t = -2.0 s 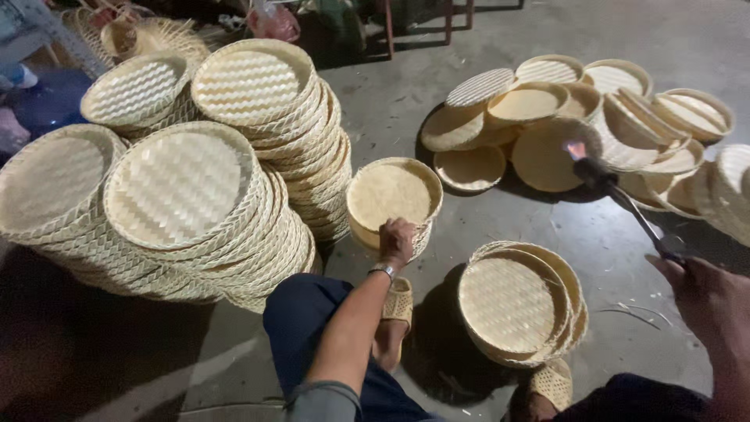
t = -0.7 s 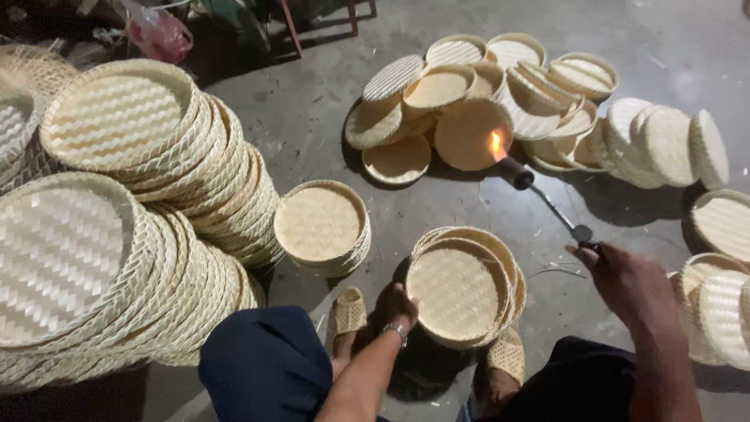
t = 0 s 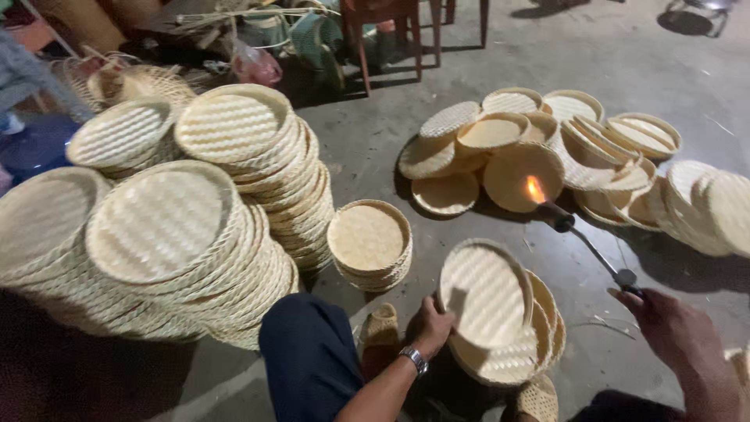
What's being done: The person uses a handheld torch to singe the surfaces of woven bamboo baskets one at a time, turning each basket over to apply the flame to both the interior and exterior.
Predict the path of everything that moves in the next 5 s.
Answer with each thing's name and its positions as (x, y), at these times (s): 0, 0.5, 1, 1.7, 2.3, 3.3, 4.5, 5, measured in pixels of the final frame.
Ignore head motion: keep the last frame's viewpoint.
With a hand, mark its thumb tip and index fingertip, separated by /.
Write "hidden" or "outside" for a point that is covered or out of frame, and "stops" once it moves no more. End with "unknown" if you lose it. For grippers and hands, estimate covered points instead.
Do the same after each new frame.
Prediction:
handheld gas torch: (593, 251) (536, 244) (529, 223) (514, 232) (553, 215) (561, 200) (544, 257) (548, 187)
round woven bamboo basket: (485, 293) (418, 161) (381, 140) (386, 141) (411, 160) (439, 194) (435, 176) (471, 202)
left hand: (450, 310)/(438, 304) (406, 204)/(392, 200) (376, 190)/(365, 187) (372, 198)/(363, 188) (374, 200)/(364, 191) (378, 199)/(378, 189) (382, 200)/(378, 192) (408, 216)/(405, 211)
right hand: (622, 299)/(632, 298) (589, 300)/(599, 282) (561, 277)/(568, 262) (558, 279)/(568, 272) (582, 270)/(594, 266) (598, 256)/(604, 247) (593, 311)/(588, 303) (578, 252)/(573, 234)

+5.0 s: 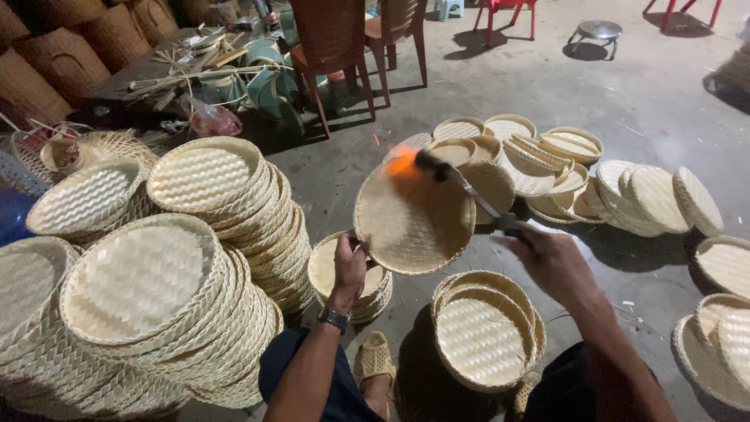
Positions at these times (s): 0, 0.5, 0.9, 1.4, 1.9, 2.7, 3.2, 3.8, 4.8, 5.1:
handheld gas torch: (475, 197) (539, 166) (544, 169) (499, 192) (522, 200) (455, 269) (463, 275) (484, 271) (507, 251) (513, 245)
round woven bamboo basket: (415, 216) (438, 226) (481, 250) (490, 299) (446, 258) (402, 213) (361, 196) (369, 204) (383, 224) (385, 230)
left hand: (367, 239)/(365, 236) (416, 274)/(423, 265) (458, 307)/(465, 298) (421, 259)/(430, 244) (394, 245)/(398, 244) (350, 237)/(353, 234) (331, 250)/(327, 235) (326, 243)/(323, 230) (329, 211)/(328, 210) (335, 211)/(334, 211)
right hand: (506, 246)/(500, 232) (547, 226)/(547, 235) (544, 233)/(547, 231) (531, 256)/(542, 252) (556, 253)/(557, 240) (499, 302)/(498, 294) (509, 307)/(513, 301) (528, 301)/(532, 299) (546, 296)/(553, 296) (548, 289)/(548, 288)

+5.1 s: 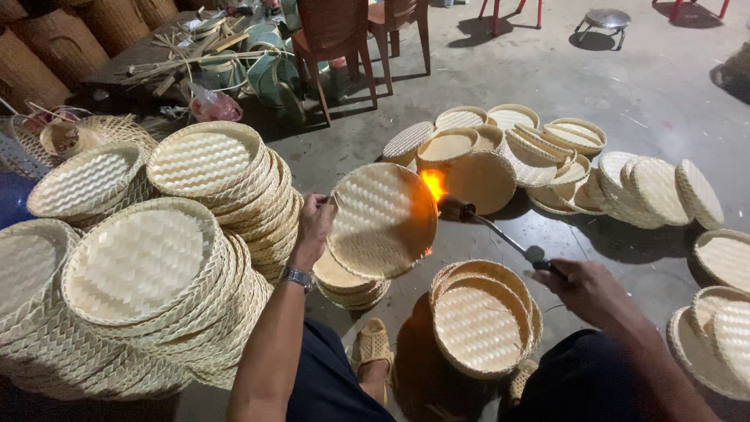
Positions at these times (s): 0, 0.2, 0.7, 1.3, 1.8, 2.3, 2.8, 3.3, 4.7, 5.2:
handheld gas torch: (504, 237) (493, 219) (514, 219) (543, 218) (491, 221) (506, 220) (466, 241) (461, 243) (499, 252) (511, 242)
round woven bamboo basket: (381, 220) (393, 229) (409, 250) (401, 215) (408, 221) (409, 218) (414, 211) (409, 203) (372, 186) (378, 201)
left hand: (332, 201)/(331, 201) (349, 207)/(347, 207) (373, 224)/(378, 214) (390, 225)/(375, 225) (369, 211)/(375, 213) (358, 223)/(368, 217) (366, 227)/(375, 217) (362, 222)/(372, 210) (310, 215)/(315, 202) (313, 212)/(315, 206)
right hand: (536, 279)/(537, 278) (524, 258)/(531, 258) (551, 263)/(548, 254) (579, 268)/(581, 267) (523, 268)/(527, 265) (533, 263)/(533, 262) (513, 279)/(511, 274) (504, 291)/(505, 284) (544, 296)/(545, 292) (551, 289)/(553, 291)

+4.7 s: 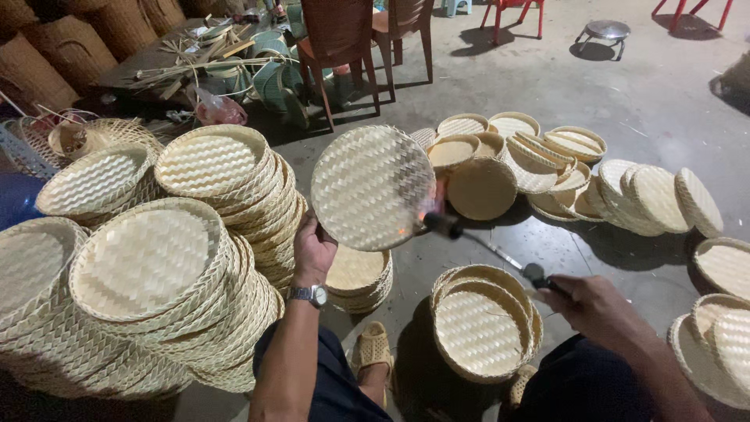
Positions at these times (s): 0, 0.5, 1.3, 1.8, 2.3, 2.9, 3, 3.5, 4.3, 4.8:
handheld gas torch: (497, 252) (508, 242) (514, 248) (500, 218) (495, 246) (531, 213) (528, 221) (542, 243) (547, 243) (552, 246)
round woven bamboo basket: (373, 188) (379, 203) (392, 219) (413, 224) (401, 211) (353, 226) (351, 235) (348, 247) (356, 260) (356, 260)
left hand: (311, 214)/(317, 202) (315, 212)/(317, 206) (334, 213)/(340, 209) (367, 220)/(380, 218) (355, 218)/(365, 210) (373, 241)/(374, 244) (366, 255)/(372, 256) (367, 275)/(368, 277) (450, 345)/(431, 331) (452, 349)/(440, 346)
right hand: (540, 295)/(541, 291) (547, 288)/(549, 290) (548, 291)/(547, 294) (531, 266)/(529, 265) (529, 289)/(539, 288) (558, 250)/(578, 252) (557, 259)/(580, 270) (569, 280)/(588, 287) (571, 279)/(586, 284) (574, 281)/(592, 290)

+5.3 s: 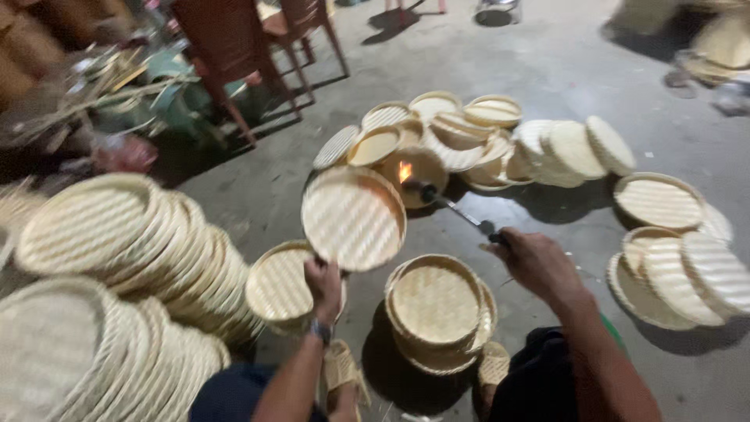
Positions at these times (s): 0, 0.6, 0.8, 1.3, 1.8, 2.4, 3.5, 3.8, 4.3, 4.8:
handheld gas torch: (462, 213) (417, 230) (418, 238) (431, 232) (441, 222) (444, 216) (429, 199) (398, 201) (382, 210) (427, 216)
round woven bamboo basket: (354, 218) (302, 186) (304, 188) (316, 193) (328, 200) (336, 214) (349, 236) (355, 240) (361, 234) (339, 207)
left hand: (335, 255)/(326, 257) (278, 228)/(274, 230) (279, 227)/(276, 230) (278, 224)/(281, 227) (281, 220)/(281, 220) (283, 227)/(285, 225) (297, 235)/(300, 225) (306, 236)/(308, 226) (311, 234)/(312, 225) (298, 225)/(296, 226)
right hand: (489, 248)/(504, 245) (452, 261)/(460, 258) (456, 263)/(460, 255) (468, 259)/(469, 256) (478, 253)/(480, 249) (482, 244)/(482, 242) (458, 226)/(466, 227) (436, 228)/(443, 227) (419, 242)/(428, 234) (461, 247)/(466, 248)

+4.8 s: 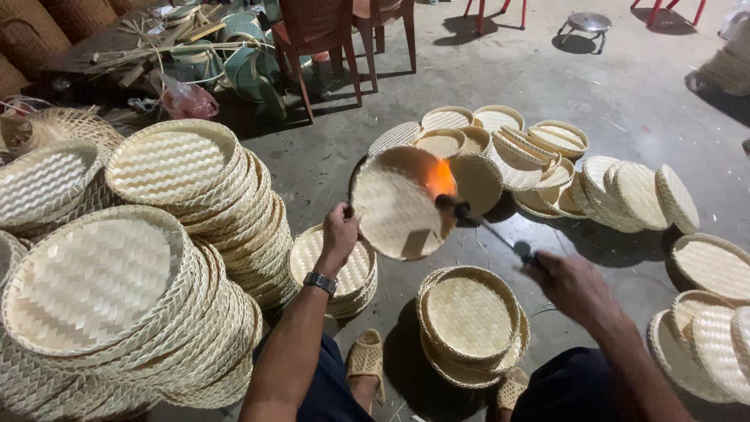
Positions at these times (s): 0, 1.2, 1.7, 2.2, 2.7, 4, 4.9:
handheld gas torch: (495, 232) (544, 155) (505, 189) (490, 210) (453, 252) (488, 244) (506, 247)
round woven bamboo basket: (403, 203) (468, 226) (484, 282) (439, 236) (390, 186) (378, 190) (392, 210)
left hand: (361, 212)/(359, 212) (428, 290)/(427, 269) (415, 260)/(408, 225) (387, 247)/(391, 239) (353, 229)/(346, 223) (343, 227)/(339, 218) (345, 231)/(347, 223)
right hand: (526, 271)/(527, 272) (545, 217)/(544, 220) (530, 252)/(531, 234) (523, 263)/(523, 256) (493, 297)/(501, 298) (521, 288)/(529, 287) (542, 282)/(551, 284)

